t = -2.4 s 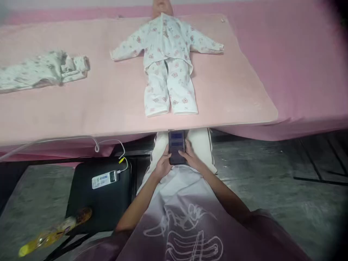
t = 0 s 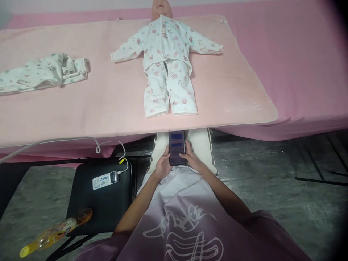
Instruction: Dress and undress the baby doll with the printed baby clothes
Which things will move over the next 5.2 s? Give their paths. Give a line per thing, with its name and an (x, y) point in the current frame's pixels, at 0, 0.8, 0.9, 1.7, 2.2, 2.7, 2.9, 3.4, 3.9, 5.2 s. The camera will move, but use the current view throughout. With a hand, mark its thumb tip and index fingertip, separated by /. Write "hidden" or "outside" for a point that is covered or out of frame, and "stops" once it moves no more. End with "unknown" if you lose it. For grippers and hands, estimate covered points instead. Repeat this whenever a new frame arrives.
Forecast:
dark smartphone: (177, 148) (177, 147) (177, 147) (177, 147) (177, 148) (177, 147) (177, 147) (177, 147) (175, 148) (165, 139)
left hand: (171, 153)/(173, 140) (171, 153)/(173, 140) (171, 153)/(173, 140) (171, 153)/(174, 140) (172, 151)/(173, 140) (171, 151)/(174, 140) (170, 151)/(173, 140) (170, 151)/(173, 140) (167, 147)/(173, 141) (158, 130)/(158, 130)
right hand: (179, 153)/(181, 136) (175, 159)/(181, 138) (176, 157)/(181, 137) (175, 158)/(181, 138) (176, 158)/(182, 137) (174, 164)/(182, 137) (173, 166)/(182, 137) (174, 162)/(182, 138) (178, 152)/(178, 137) (165, 148)/(171, 129)

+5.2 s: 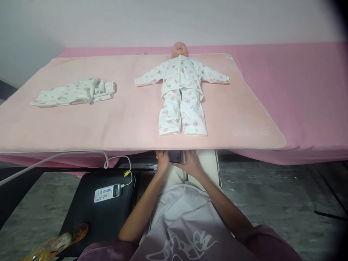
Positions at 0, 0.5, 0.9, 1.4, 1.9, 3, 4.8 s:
right hand: (173, 164)/(180, 145) (177, 163)/(183, 149) (186, 169)/(186, 158) (200, 82)/(201, 86) (179, 69)/(183, 74) (176, 69)/(184, 69) (178, 59)/(186, 57)

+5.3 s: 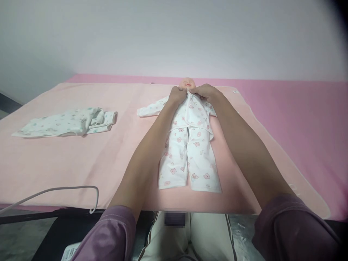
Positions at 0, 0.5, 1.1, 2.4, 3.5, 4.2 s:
dark smartphone: (175, 219) (175, 219) (175, 219) (178, 214) stops
left hand: (186, 90)/(185, 94) (189, 119)/(181, 110) (132, 137)/(130, 142) (168, 205)/(169, 206) (170, 202)/(168, 206) (169, 205)/(169, 207)
right hand: (187, 92)/(195, 92) (194, 116)/(197, 109) (251, 143)/(264, 150) (187, 211)/(189, 206) (188, 206)/(189, 208) (185, 211)/(189, 209)

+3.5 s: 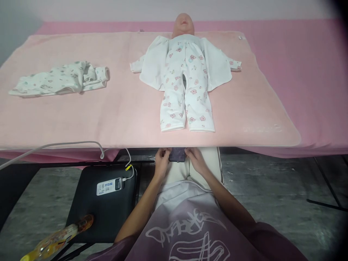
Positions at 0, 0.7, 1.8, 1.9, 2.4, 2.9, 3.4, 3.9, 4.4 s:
left hand: (171, 147)/(169, 151) (170, 149)/(169, 152) (172, 147)/(169, 151) (173, 148)/(169, 152) (175, 151)/(169, 152) (175, 153)/(169, 152) (172, 149)/(169, 152) (169, 149)/(169, 151) (169, 147)/(169, 150)
right hand: (185, 149)/(186, 153) (183, 153)/(186, 153) (185, 151)/(186, 152) (185, 151)/(186, 152) (182, 152)/(186, 151) (182, 151)/(186, 151) (182, 151)/(186, 151) (183, 151)/(186, 152) (174, 156)/(185, 150)

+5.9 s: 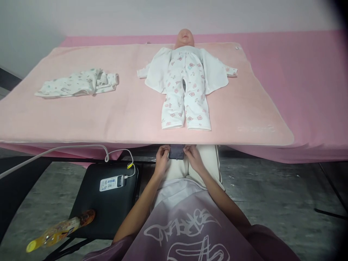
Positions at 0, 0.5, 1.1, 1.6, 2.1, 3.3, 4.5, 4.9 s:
dark smartphone: (177, 152) (177, 152) (177, 152) (177, 152) (177, 152) (179, 153) (180, 154) (187, 152)
left hand: (169, 148)/(169, 149) (171, 148)/(169, 148) (173, 152)/(170, 149) (173, 152)/(170, 149) (169, 146)/(169, 150) (169, 148)/(170, 149) (172, 147)/(173, 149) (178, 145)/(182, 144)

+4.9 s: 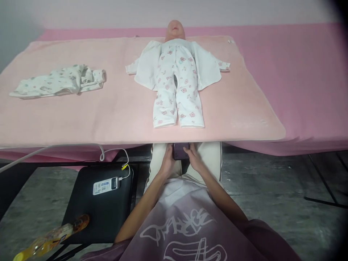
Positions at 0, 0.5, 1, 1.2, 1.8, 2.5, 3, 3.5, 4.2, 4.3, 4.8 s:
left hand: (172, 144)/(177, 143) (177, 144)/(182, 141) (180, 147)/(181, 140) (180, 147)/(181, 141) (179, 145)/(180, 141) (181, 148)/(180, 140) (177, 145)/(179, 139) (177, 145)/(178, 140) (176, 146)/(178, 140) (176, 146)/(178, 141) (183, 151)/(177, 140)

